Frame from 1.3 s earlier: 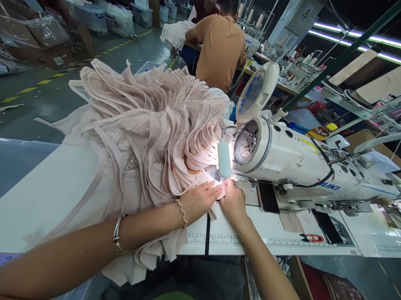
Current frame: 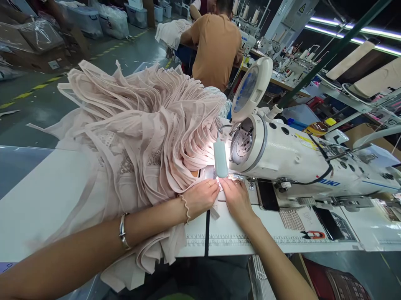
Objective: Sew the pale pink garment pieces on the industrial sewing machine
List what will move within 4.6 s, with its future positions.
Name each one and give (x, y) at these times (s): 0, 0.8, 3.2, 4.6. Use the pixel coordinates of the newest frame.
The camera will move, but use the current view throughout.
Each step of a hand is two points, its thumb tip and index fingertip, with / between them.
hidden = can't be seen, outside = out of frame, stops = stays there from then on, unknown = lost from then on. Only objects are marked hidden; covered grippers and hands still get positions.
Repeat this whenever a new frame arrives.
pale pink garment piece: (202, 181) (202, 178) (210, 183) (199, 174)
left hand: (217, 191)/(219, 188) (217, 189)/(221, 184) (206, 180)/(214, 180) (213, 185)/(210, 190)
right hand: (226, 186)/(217, 178) (229, 186)/(218, 177) (223, 186)/(218, 180) (227, 191)/(218, 188)

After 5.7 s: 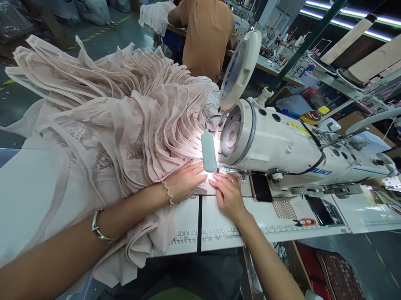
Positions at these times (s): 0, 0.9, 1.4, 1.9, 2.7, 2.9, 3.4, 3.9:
pale pink garment piece: (199, 173) (198, 170) (185, 167) (191, 152) hidden hidden hidden hidden
left hand: (195, 183)/(203, 181) (200, 174)/(206, 173) (199, 181)/(199, 185) (199, 167)/(199, 166) (195, 168)/(196, 168) (192, 171)/(193, 176) (203, 176)/(198, 184) (204, 178)/(202, 185)
right hand: (221, 186)/(208, 183) (219, 183)/(209, 173) (220, 178)/(215, 171) (224, 178)/(215, 178) (226, 180)/(211, 170) stops

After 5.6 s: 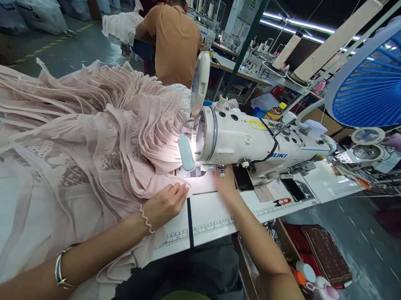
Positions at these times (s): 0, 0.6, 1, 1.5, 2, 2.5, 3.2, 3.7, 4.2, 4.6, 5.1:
left hand: (182, 195)/(189, 188) (189, 193)/(197, 189) (186, 189)/(191, 181) (189, 188)/(194, 181) (184, 182)/(191, 175) (190, 192)/(198, 182) (189, 183)/(190, 187) (194, 188)/(199, 180) (194, 185)/(199, 179) (194, 183)/(198, 178) (192, 182)/(197, 177)
right hand: (212, 168)/(212, 165) (208, 180)/(204, 184) (202, 181)/(200, 183) (202, 177)/(198, 178) (200, 176)/(199, 177) (202, 178)/(199, 181) (200, 182)/(195, 176) (208, 179)/(195, 172) stops

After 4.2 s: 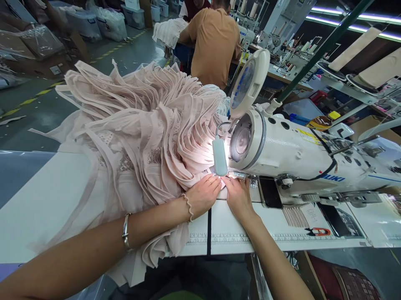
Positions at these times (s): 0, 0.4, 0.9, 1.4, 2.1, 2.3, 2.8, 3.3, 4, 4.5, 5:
pale pink garment piece: (197, 178) (197, 178) (196, 176) (200, 171) (202, 171) (202, 171) (202, 170) (202, 170) (203, 168) (196, 171) (199, 167)
left hand: (217, 189)/(222, 183) (218, 187)/(221, 182) (217, 186)/(220, 181) (211, 181)/(216, 178) (212, 182)/(215, 185) (214, 184)/(211, 189) (214, 183)/(210, 187) (203, 184)/(216, 183) (209, 179)/(215, 174) (212, 185)/(212, 188) (203, 180)/(206, 179)
right hand: (231, 185)/(220, 176) (231, 185)/(219, 174) (229, 183)/(219, 174) (231, 184)/(218, 179) (222, 187)/(218, 188) (222, 186)/(218, 189) (228, 192)/(217, 187) (230, 188)/(217, 189) (229, 187)/(217, 183) (230, 185)/(217, 175) (231, 183)/(223, 173)

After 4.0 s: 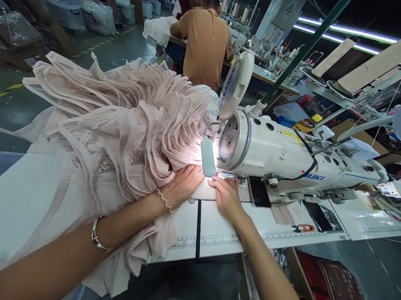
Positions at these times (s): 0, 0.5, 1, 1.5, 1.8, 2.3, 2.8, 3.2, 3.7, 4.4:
pale pink garment piece: (193, 169) (185, 172) (189, 168) (194, 157) hidden hidden hidden hidden hidden hidden
left hand: (199, 180)/(205, 175) (202, 187)/(202, 190) (193, 181)/(196, 181) (201, 171)/(201, 173) stops
right hand: (219, 188)/(208, 184) (220, 186)/(208, 176) (222, 183)/(214, 174) (221, 182)/(211, 183) (222, 182)/(211, 179) (223, 185)/(210, 176) stops

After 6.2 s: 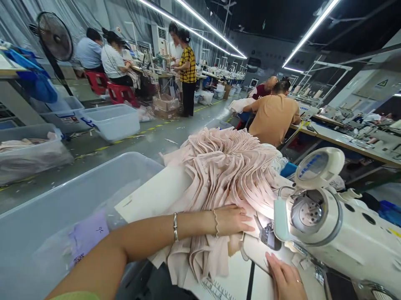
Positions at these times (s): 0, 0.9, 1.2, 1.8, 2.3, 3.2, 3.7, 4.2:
pale pink garment piece: (241, 215) (247, 226) (245, 225) (245, 230) (245, 228) (243, 225) stops
left hand: (244, 231)/(252, 229) (260, 254)/(258, 250) (261, 258)/(258, 255) (258, 257)/(272, 261) (263, 262)/(269, 257) (266, 259)/(271, 252) (264, 254)/(271, 251) (264, 250)/(269, 249)
right hand: (277, 274)/(265, 260) (276, 259)/(276, 256) (289, 267)/(280, 262) (273, 258)/(271, 259) (270, 265)/(269, 252) (282, 257)/(267, 238) (283, 260)/(266, 237) (281, 257)/(266, 237)

